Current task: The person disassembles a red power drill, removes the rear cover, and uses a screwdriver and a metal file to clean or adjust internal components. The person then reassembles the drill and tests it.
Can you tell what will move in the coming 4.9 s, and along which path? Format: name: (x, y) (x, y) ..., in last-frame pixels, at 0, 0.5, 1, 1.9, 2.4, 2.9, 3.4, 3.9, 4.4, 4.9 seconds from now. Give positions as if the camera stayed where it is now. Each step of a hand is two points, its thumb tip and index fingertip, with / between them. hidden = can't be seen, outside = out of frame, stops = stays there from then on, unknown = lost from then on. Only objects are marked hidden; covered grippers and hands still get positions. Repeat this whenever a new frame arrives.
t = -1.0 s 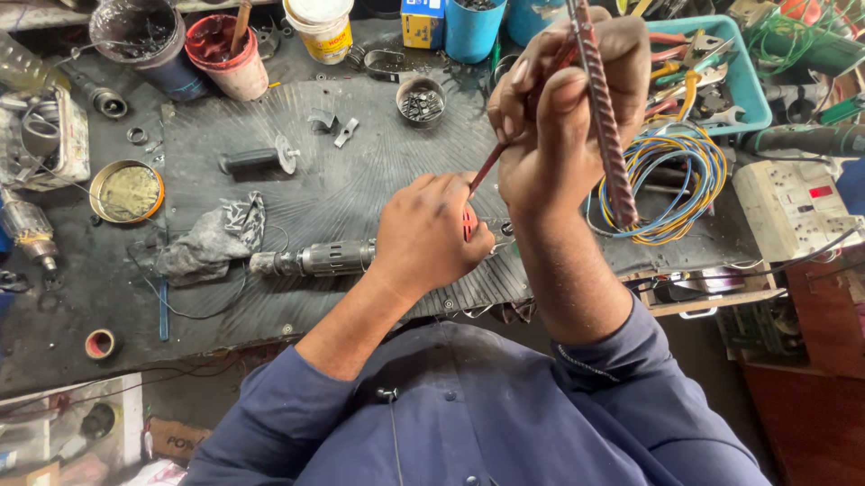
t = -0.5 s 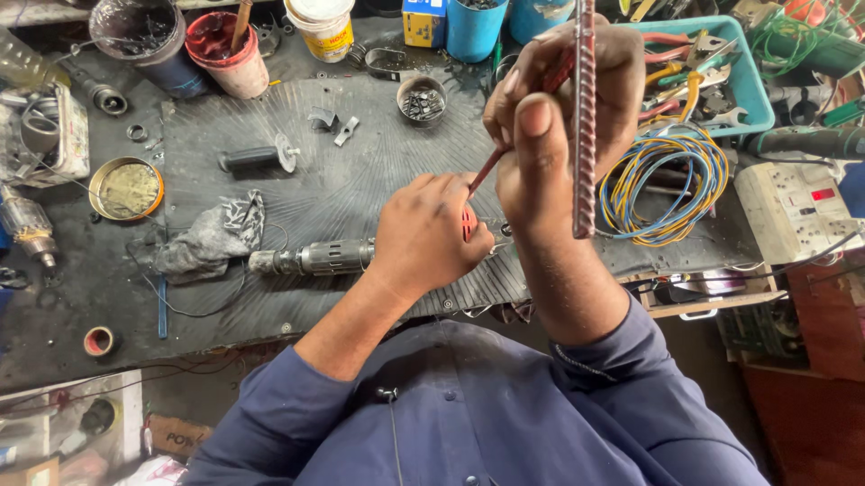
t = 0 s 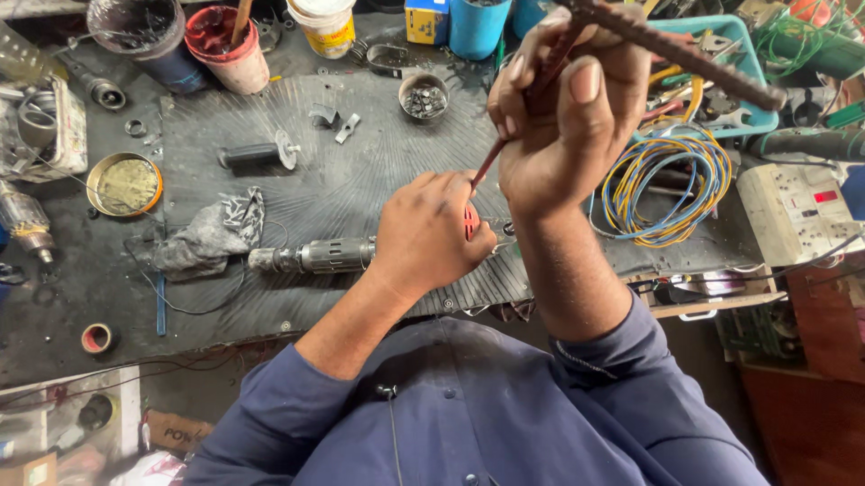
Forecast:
dark red T-handle screwdriver: (550, 68) (530, 66) (526, 95) (497, 100) (502, 87) (551, 65) (760, 123) (651, 138) (459, 98) (72, 141)
red power drill: (392, 246) (392, 244) (416, 244) (416, 244) (416, 238) (417, 238) (421, 237) (421, 227) (421, 227) (400, 228)
left hand: (481, 225)/(473, 179) (481, 220)/(469, 169) (480, 175)/(488, 124) (485, 174)/(507, 155) (459, 167)/(467, 171) (466, 211)/(476, 220) (460, 212)/(469, 217) (440, 62)/(438, 49) (451, 46)/(471, 57) (138, 181)/(137, 181)
right hand: (600, 66)/(564, 51) (585, 20)/(548, 40) (602, 4)/(540, 45) (491, 103)/(490, 56) (476, 124)/(481, 66) (548, 79)/(539, 50) (842, 58)/(818, 44) (653, 119)/(640, 95) (548, 154)/(563, 41) (425, 267)/(431, 173)

